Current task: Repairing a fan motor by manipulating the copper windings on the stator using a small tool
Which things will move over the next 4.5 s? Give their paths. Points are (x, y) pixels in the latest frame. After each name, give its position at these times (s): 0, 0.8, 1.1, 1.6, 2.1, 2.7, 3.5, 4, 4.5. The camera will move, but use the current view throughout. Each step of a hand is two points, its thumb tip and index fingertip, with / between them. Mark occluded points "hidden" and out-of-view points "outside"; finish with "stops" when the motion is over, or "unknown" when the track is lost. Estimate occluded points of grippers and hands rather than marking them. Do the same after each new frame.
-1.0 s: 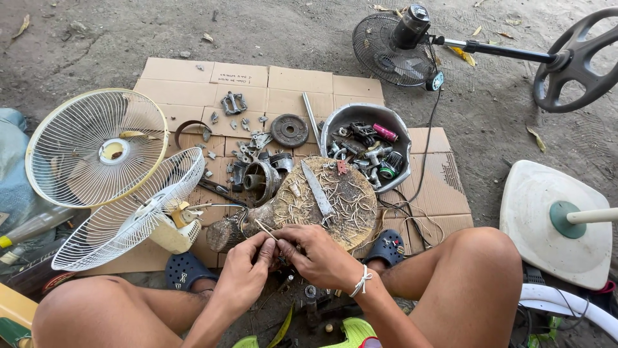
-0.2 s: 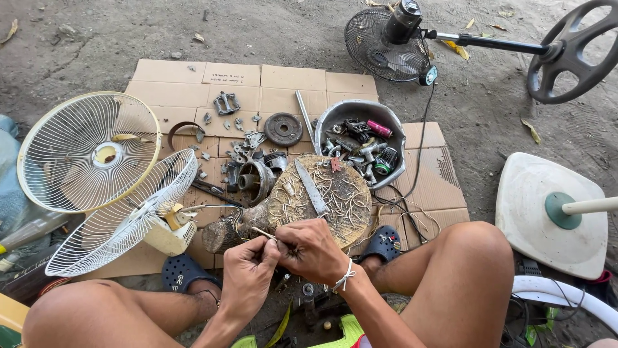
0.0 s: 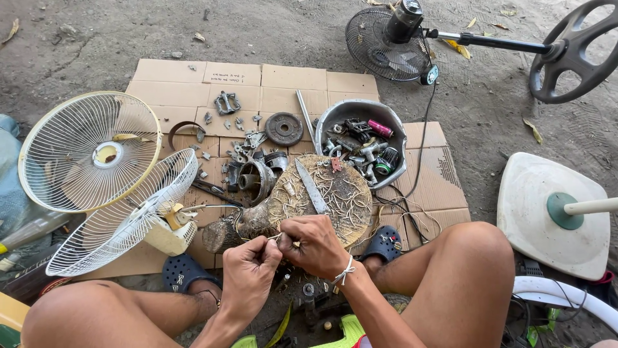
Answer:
thin cream-coated wire: (275, 237) (264, 257) (277, 242) (259, 250) (201, 218) (265, 229) (267, 250) stops
strip of white wire insulation: hidden hidden hidden hidden hidden (353, 119) (330, 181) stops
left hand: (281, 248)/(279, 266) (212, 247)/(219, 253) (268, 262)/(261, 281) (234, 266)/(238, 267) (71, 222)/(77, 224) (244, 221)/(243, 223) (259, 247)/(262, 243) (261, 245)/(269, 245) (274, 247)/(278, 245)
right hand: (282, 236)/(294, 244) (398, 173)/(390, 180) (305, 224)/(298, 191) (273, 266)/(277, 210) (334, 225)/(334, 223) (328, 165)/(342, 126) (272, 255)/(269, 234) (275, 249)/(271, 244) (284, 249)/(270, 245)

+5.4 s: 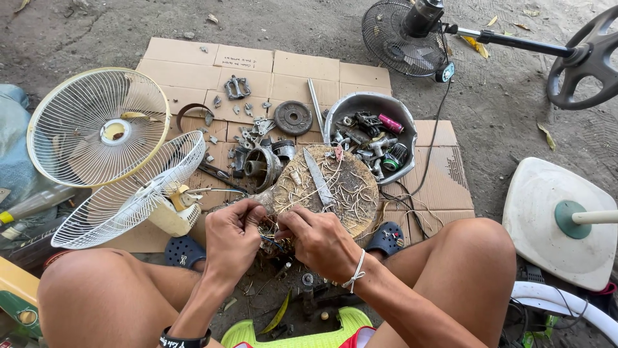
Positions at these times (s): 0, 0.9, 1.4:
thin cream-coated wire: (269, 224) (274, 211) (289, 225)
left hand: (263, 208)/(269, 220) (275, 236)/(279, 242) (289, 227)/(297, 254)
right hand: (295, 222)/(277, 221) (290, 232)/(297, 230) (291, 229)/(302, 233)

